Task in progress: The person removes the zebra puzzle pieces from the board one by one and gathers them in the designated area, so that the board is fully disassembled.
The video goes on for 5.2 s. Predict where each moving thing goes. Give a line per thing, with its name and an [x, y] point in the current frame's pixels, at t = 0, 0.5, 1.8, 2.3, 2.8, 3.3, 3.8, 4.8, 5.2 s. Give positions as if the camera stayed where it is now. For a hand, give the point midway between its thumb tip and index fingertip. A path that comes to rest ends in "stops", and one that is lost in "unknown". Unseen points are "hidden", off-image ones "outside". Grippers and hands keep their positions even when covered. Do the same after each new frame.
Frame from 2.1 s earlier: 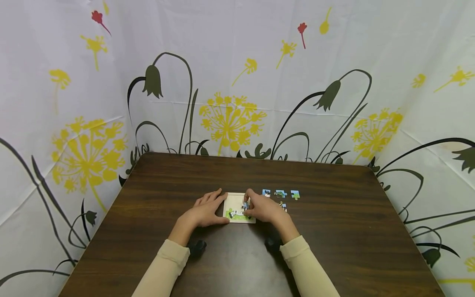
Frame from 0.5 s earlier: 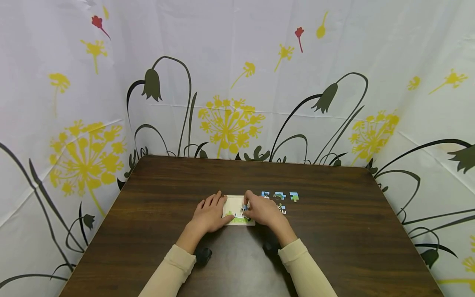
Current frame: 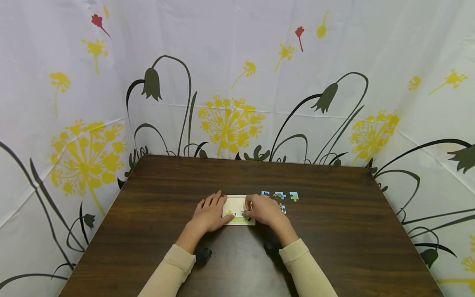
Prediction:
blue and green zebra puzzle piece: [246, 208] [246, 209] [249, 205] [278, 196] [297, 210] [301, 208] [293, 211] stops
right hand: [238, 212] [236, 213] [237, 207] [264, 198] [287, 213] [293, 210] [286, 212] [289, 209] [254, 209]

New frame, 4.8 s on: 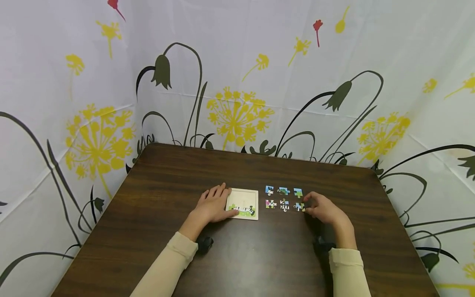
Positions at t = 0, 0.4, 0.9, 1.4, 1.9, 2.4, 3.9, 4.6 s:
green corner puzzle piece: [232, 209] [232, 209] [232, 209] [232, 210] [233, 210] [233, 210] [272, 218] [270, 220]
right hand: [293, 205] [259, 203] [226, 206] [227, 208] [228, 207] [228, 204] [266, 214] [263, 218]

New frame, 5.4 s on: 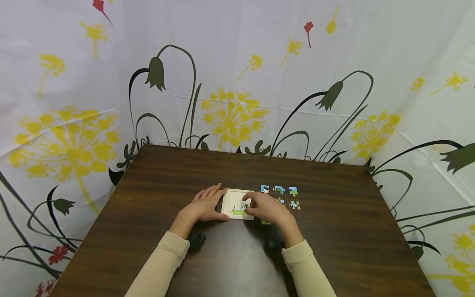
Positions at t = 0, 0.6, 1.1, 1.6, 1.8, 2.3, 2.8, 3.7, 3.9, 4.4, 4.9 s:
zebra legs edge puzzle piece: [237, 211] [237, 211] [237, 212] [237, 211] [237, 212] [236, 212] [237, 212] [254, 212] [272, 214] [286, 219] [283, 219]
right hand: [235, 205] [228, 209] [228, 210] [229, 210] [229, 210] [229, 209] [229, 209] [247, 209] [264, 210] [276, 213] [276, 218]

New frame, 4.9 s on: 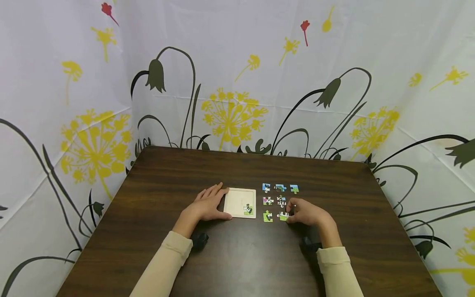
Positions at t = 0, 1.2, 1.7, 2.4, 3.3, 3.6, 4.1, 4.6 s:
green zebra corner puzzle piece: [248, 210] [248, 210] [248, 210] [248, 209] [250, 208] [266, 208] [295, 212] [298, 216]
right hand: [277, 216] [257, 202] [240, 205] [239, 208] [245, 204] [261, 203] [287, 206] [291, 210]

